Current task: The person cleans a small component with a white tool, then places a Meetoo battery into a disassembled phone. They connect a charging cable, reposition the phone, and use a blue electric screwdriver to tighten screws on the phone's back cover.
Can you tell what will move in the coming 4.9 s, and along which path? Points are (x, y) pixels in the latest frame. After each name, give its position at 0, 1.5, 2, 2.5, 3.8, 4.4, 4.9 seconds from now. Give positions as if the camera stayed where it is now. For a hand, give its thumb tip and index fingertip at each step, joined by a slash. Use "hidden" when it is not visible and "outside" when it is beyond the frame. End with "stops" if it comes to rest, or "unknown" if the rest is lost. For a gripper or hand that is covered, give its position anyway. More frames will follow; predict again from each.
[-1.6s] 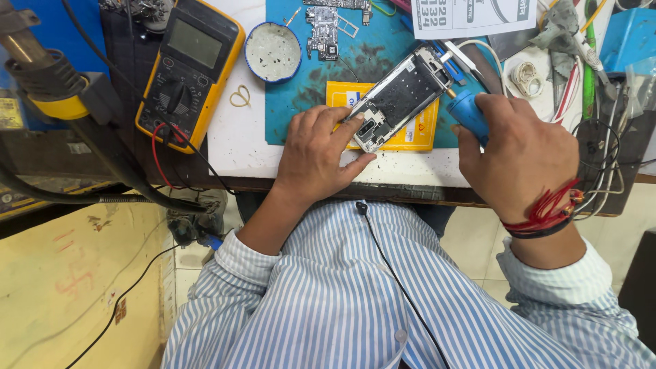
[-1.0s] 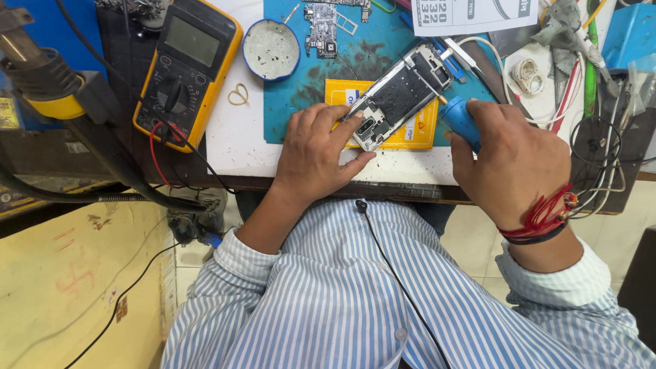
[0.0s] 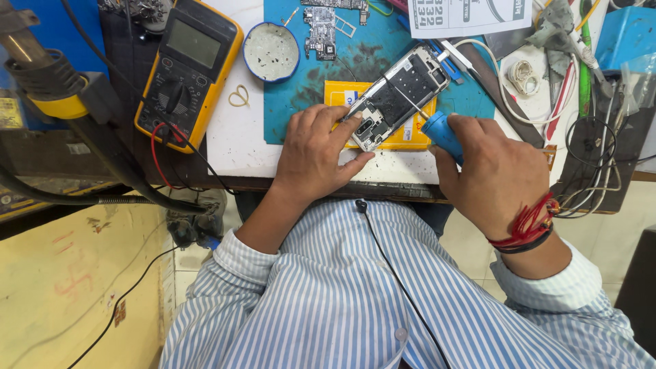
blue electric screwdriver: (443, 135) (435, 142) (432, 145) (429, 148) (423, 155) (416, 159) (412, 161)
right hand: (438, 151)/(451, 123) (430, 162)/(442, 129) (428, 163)/(439, 131) (424, 166)/(434, 134) (418, 171)/(429, 142) (413, 178)/(421, 147) (409, 181)/(417, 149)

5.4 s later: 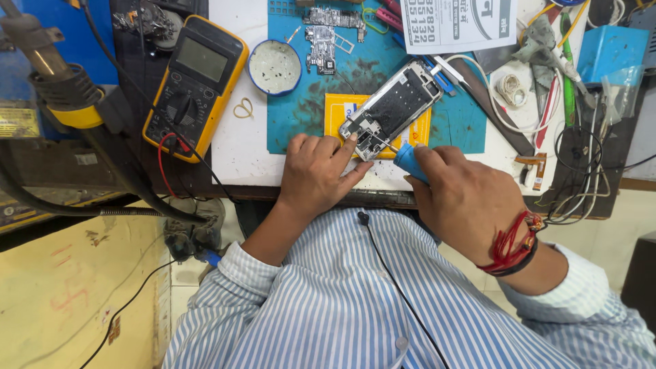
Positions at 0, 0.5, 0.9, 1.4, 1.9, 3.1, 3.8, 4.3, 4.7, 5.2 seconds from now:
disassembled phone frame: (391, 110) (392, 110) (391, 110) (391, 110) (390, 110) (392, 110) (393, 110) (379, 118) stops
blue electric screwdriver: (412, 162) (408, 161) (407, 162) (404, 164) (402, 165) (401, 167) (439, 178) (459, 182) stops
left hand: (369, 165)/(355, 136) (369, 166)/(353, 137) (369, 167)/(353, 137) (369, 167)/(353, 138) (369, 167)/(353, 138) (369, 168)/(353, 139) (370, 168)/(351, 128) (348, 163)/(335, 128) stops
right hand: (413, 181)/(420, 159) (412, 184)/(418, 161) (412, 185)/(418, 161) (411, 186)/(417, 164) (407, 189)/(411, 162) (408, 190)/(410, 164) (423, 185)/(445, 160) (443, 183)/(466, 169) stops

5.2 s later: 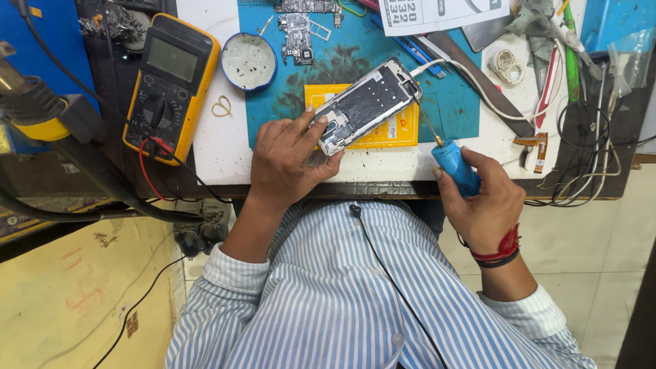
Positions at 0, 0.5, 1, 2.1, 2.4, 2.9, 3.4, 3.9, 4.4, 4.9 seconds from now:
blue electric screwdriver: (456, 168) (452, 170) (447, 173) (436, 177) (433, 178) (439, 174) (435, 176) (437, 181) (432, 182) (427, 184)
right hand: (440, 169)/(465, 152) (434, 173)/(457, 155) (431, 177)/(454, 158) (423, 183)/(439, 161) (424, 185)/(434, 163) (425, 179)/(444, 158) (418, 181)/(440, 159) (420, 185)/(442, 164) (416, 186)/(439, 165) (413, 190)/(433, 168)

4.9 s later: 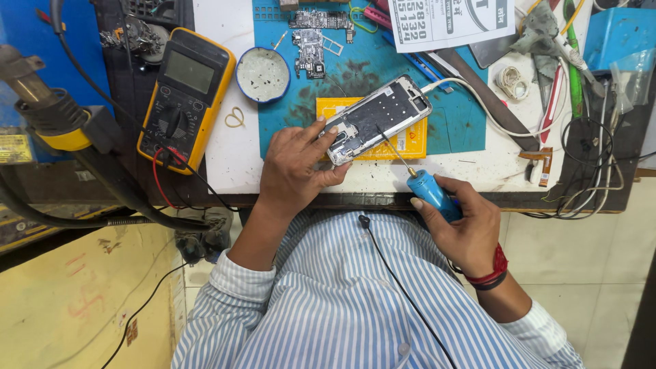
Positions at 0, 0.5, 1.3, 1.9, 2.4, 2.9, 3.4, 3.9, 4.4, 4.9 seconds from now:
blue electric screwdriver: (433, 195) (427, 197) (417, 198) (410, 201) (405, 202) (402, 202) (397, 203) (397, 203) (408, 196) (430, 186)
right hand: (418, 200)/(438, 179) (412, 203)/(431, 181) (404, 205)/(419, 183) (397, 208)/(411, 185) (391, 211)/(405, 187) (388, 212)/(401, 188) (385, 214)/(393, 191) (383, 214)/(397, 189) (396, 203)/(413, 182) (418, 192)/(438, 172)

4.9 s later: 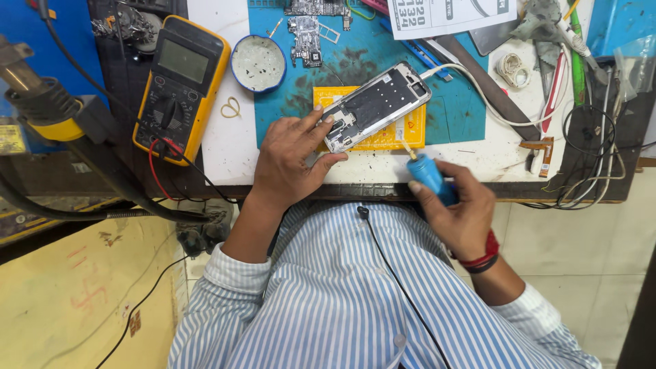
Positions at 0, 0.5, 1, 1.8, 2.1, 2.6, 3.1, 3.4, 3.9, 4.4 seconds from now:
disassembled phone frame: (375, 107) (369, 113) (359, 110) (362, 99) (371, 93) (382, 95) (385, 93) stops
blue electric screwdriver: (429, 177) (446, 178) (464, 165) (438, 175) (450, 170) (408, 165) (404, 168) (404, 166) stops
left hand: (343, 160)/(329, 120) (332, 160)/(327, 119) (336, 144)/(336, 99) (361, 167)/(352, 109) (389, 151)/(345, 77) (373, 161)/(321, 78) (373, 157)/(339, 82) (374, 157)/(343, 83) (373, 156)/(345, 90) (372, 155)/(345, 92)
right hand: (417, 184)/(438, 163) (434, 181)/(455, 161) (448, 166)/(474, 149) (427, 181)/(443, 159) (432, 176)/(452, 156) (396, 175)/(411, 150) stops

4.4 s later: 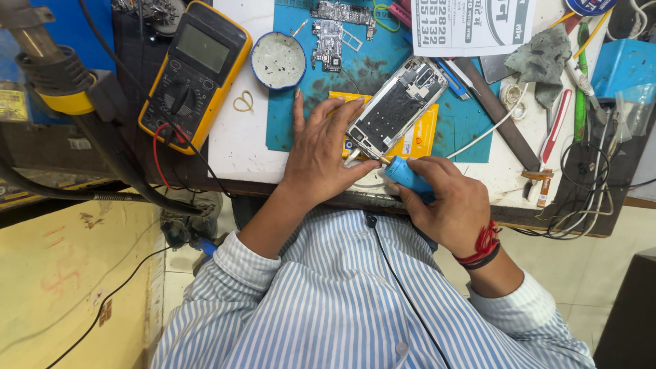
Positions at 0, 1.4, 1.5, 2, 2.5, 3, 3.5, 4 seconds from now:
blue electric screwdriver: (409, 176) (414, 186) (414, 186) (410, 185) (413, 188) (415, 194) (418, 200) (417, 203)
right hand: (396, 189)/(411, 163) (400, 198)/(416, 172) (400, 198)/(416, 172) (395, 193)/(411, 169) (399, 198)/(415, 173) (402, 204)/(419, 181) (404, 207)/(421, 186) (404, 210)/(422, 189)

